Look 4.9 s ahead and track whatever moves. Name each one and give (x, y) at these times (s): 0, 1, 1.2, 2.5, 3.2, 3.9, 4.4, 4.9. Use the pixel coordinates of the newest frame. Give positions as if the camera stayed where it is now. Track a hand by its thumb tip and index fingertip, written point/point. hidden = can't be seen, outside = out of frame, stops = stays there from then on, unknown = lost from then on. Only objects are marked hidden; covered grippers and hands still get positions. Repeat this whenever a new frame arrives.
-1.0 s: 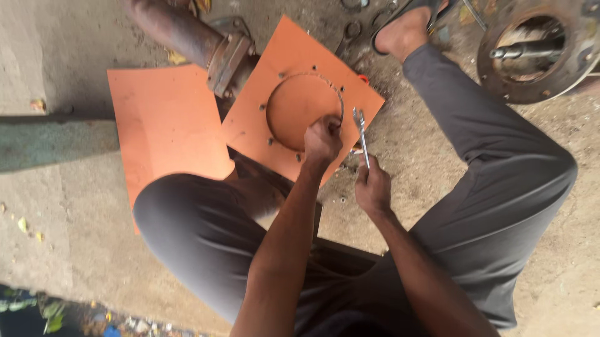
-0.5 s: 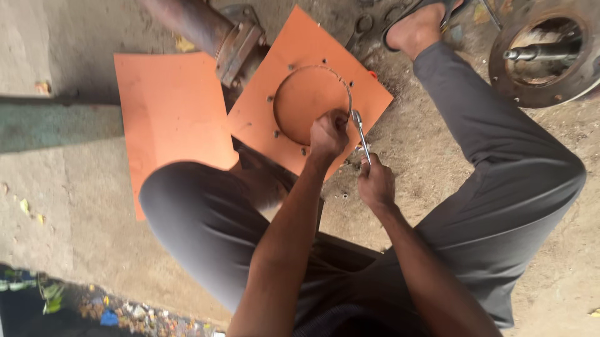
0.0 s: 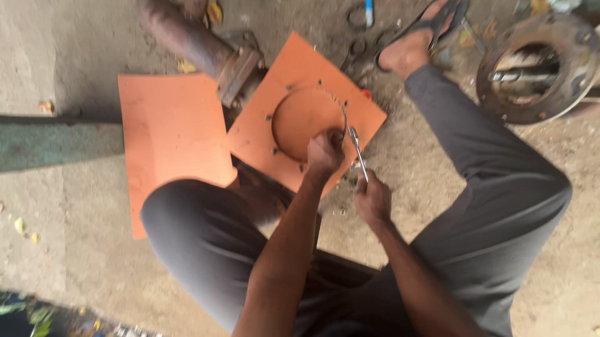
right hand: (360, 173)/(360, 170) (360, 172)/(359, 171) (361, 170)/(361, 167) (358, 166)/(357, 167) (354, 169)/(353, 167) (346, 171)/(348, 178) (349, 165)/(349, 176) (356, 167)/(350, 172)

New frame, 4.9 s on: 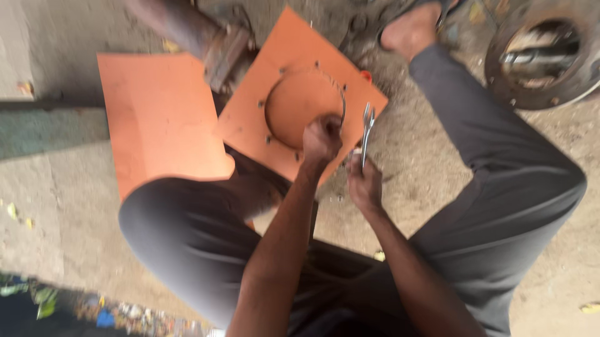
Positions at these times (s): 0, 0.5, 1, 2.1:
silver open-end wrench: (366, 137) (357, 141) stops
right hand: (355, 154)/(349, 160) (348, 162)/(347, 170) (345, 157)/(342, 164) (346, 161)/(344, 177)

